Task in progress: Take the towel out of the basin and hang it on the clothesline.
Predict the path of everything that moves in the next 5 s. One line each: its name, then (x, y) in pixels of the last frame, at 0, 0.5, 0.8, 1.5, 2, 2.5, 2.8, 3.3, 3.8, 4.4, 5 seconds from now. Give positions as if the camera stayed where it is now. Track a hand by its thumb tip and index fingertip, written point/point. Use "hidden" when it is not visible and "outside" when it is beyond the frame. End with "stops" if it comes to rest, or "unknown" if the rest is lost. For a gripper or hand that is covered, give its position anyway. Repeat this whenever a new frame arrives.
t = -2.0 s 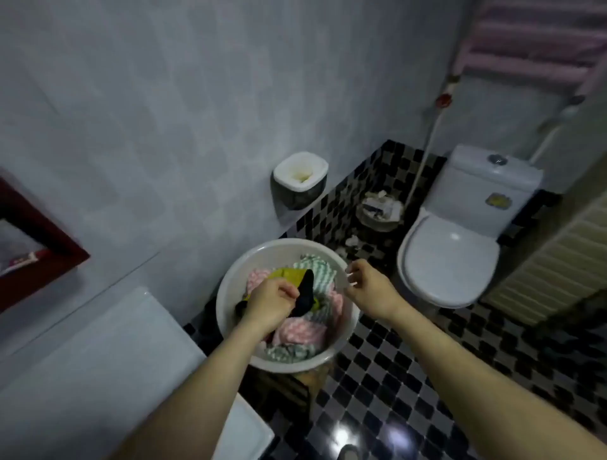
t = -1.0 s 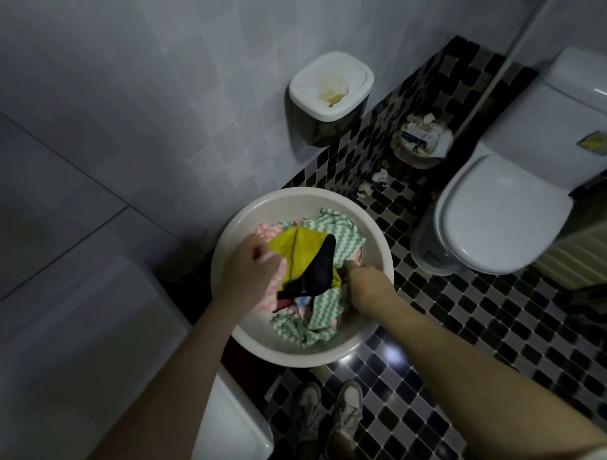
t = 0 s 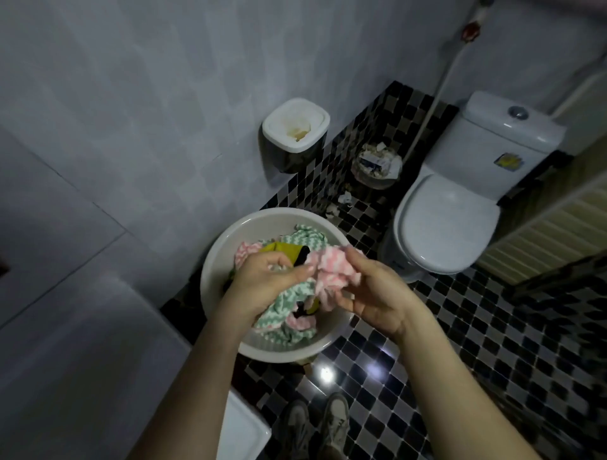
pink zigzag towel: (333, 273) (409, 326) (531, 409) outside outside outside outside hidden hidden hidden hidden
pink zigzag towel: (300, 345) (330, 376) hidden hidden hidden hidden hidden outside outside hidden hidden
green zigzag towel: (285, 305) (361, 359) (491, 447) outside hidden hidden hidden outside outside outside hidden
left hand: (318, 267)/(298, 280) (422, 294)/(419, 268) (583, 419)/(564, 409) outside outside outside outside outside outside unknown
right hand: (341, 250)/(324, 260) (430, 321)/(413, 333) (588, 433)/(567, 428) unknown

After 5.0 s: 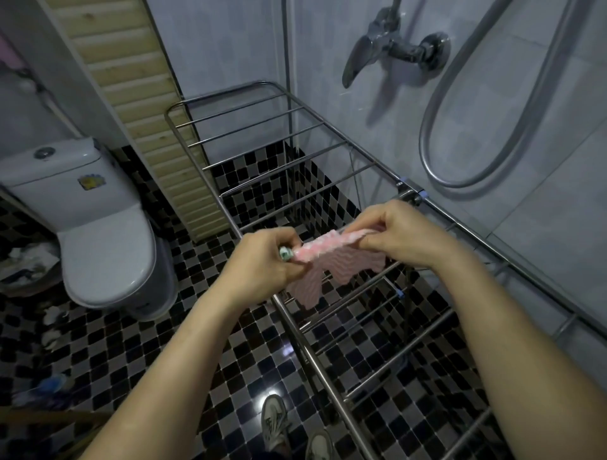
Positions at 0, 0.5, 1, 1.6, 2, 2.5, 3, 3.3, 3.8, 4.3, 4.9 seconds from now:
pink zigzag towel: (334, 258) (352, 299) (340, 298) (353, 304) (350, 297) (345, 299) (341, 301) (319, 321) stops
green zigzag towel: (285, 253) (321, 326) (300, 321) (298, 308) (311, 326) (304, 321) (289, 319) (281, 309) (271, 313) (301, 322) (405, 263)
left hand: (313, 266)/(302, 261) (329, 322)/(333, 317) (313, 320)/(306, 316) (301, 305)/(304, 297) (318, 327)/(313, 320) (321, 317)/(311, 315) (306, 316)/(303, 314) (279, 280)/(290, 267) (266, 262)/(285, 264) (297, 299)/(295, 315) (375, 246)/(370, 246)
right hand: (354, 242)/(338, 233) (379, 292)/(367, 291) (365, 281)/(371, 283) (378, 268)/(379, 272) (380, 265)/(383, 266) (376, 272)/(376, 275) (377, 268)/(382, 267) (335, 275)/(323, 278) (302, 285)/(300, 288) (329, 258)/(328, 266) (430, 231)/(430, 219)

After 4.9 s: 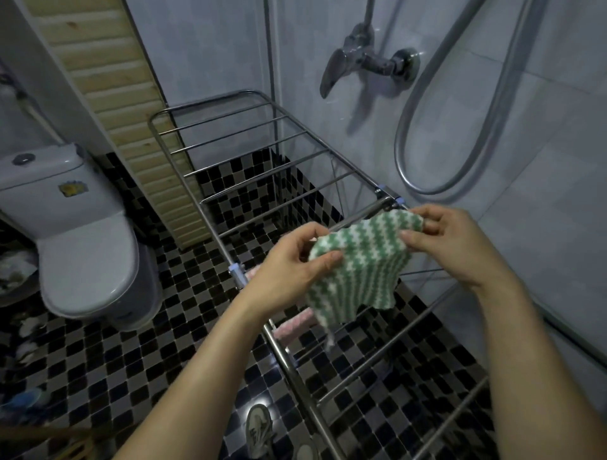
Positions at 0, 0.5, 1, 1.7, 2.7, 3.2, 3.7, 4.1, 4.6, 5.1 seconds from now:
green zigzag towel: (360, 266) (405, 238) (393, 251) (402, 243) (356, 277) hidden hidden hidden hidden hidden
left hand: (341, 251)/(337, 250) (372, 249)/(369, 237) (372, 265)/(371, 265) (382, 261)/(380, 259) (127, 334)/(141, 332) outside outside outside outside outside
right hand: (397, 236)/(396, 224) (425, 218)/(427, 210) (413, 235)/(416, 249) (415, 232)/(419, 234) (179, 295)/(171, 299) outside outside outside outside outside

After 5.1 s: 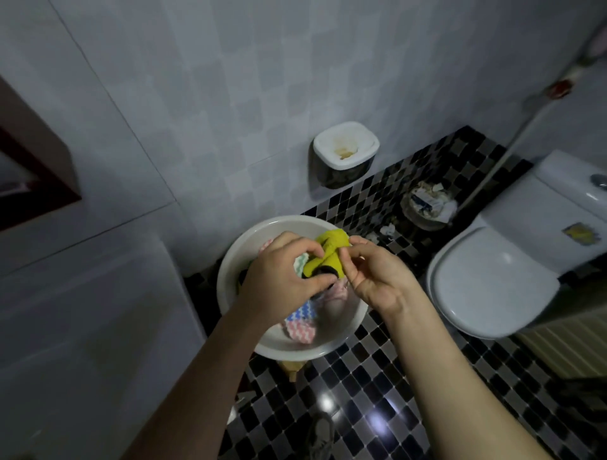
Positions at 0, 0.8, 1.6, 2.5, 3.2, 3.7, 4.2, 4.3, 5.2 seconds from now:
yellow and gray towel: (327, 255) outside hidden hidden hidden hidden hidden hidden hidden
green zigzag towel: (301, 265) (279, 393) outside hidden hidden hidden outside outside hidden
left hand: (333, 277)/(324, 257) (465, 368)/(440, 371) unknown
right hand: (341, 250)/(347, 239) (440, 416)/(413, 391) unknown

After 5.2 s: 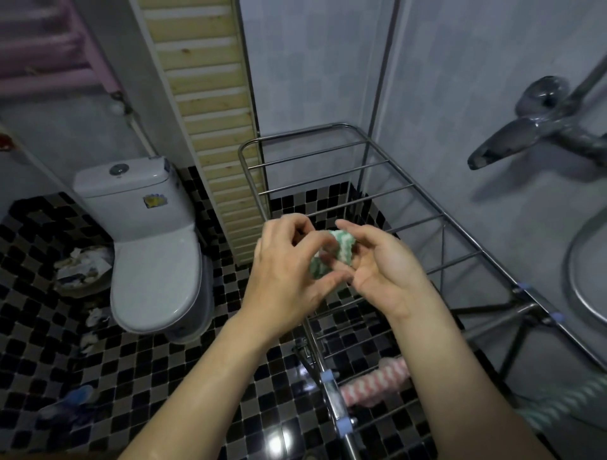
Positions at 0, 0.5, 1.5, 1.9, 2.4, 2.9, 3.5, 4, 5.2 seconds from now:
green zigzag towel: (333, 252) (342, 270) (350, 250) (345, 251) (357, 312) (356, 307) (350, 309) (339, 306) (339, 306)
left hand: (345, 272)/(328, 240) (326, 239)/(325, 239) (323, 221)/(327, 224) (308, 239)/(315, 241) (335, 337)/(338, 333) (324, 313)/(324, 305) (321, 310)/(322, 308) (278, 307)/(282, 301) outside
right hand: (344, 229)/(332, 222) (341, 235)/(331, 229) (387, 224)/(389, 229) (374, 233)/(377, 238) (388, 319)/(394, 324) (379, 288)/(385, 303) (378, 292)/(373, 282) (341, 284)/(333, 280) outside

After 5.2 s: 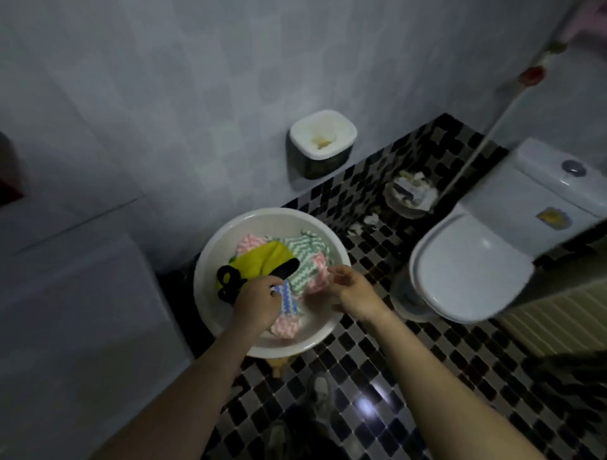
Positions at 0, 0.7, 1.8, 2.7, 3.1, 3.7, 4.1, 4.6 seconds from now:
yellow and black towel: (260, 267) (262, 265) (321, 298) outside outside outside outside outside
green zigzag towel: (305, 256) (300, 246) (440, 291) outside outside hidden hidden outside
left hand: (275, 289)/(280, 278) (266, 261)/(266, 252) (269, 244)/(302, 237) unknown
right hand: (324, 283)/(324, 272) (304, 262)/(306, 253) (403, 207)/(385, 225) outside outside unknown

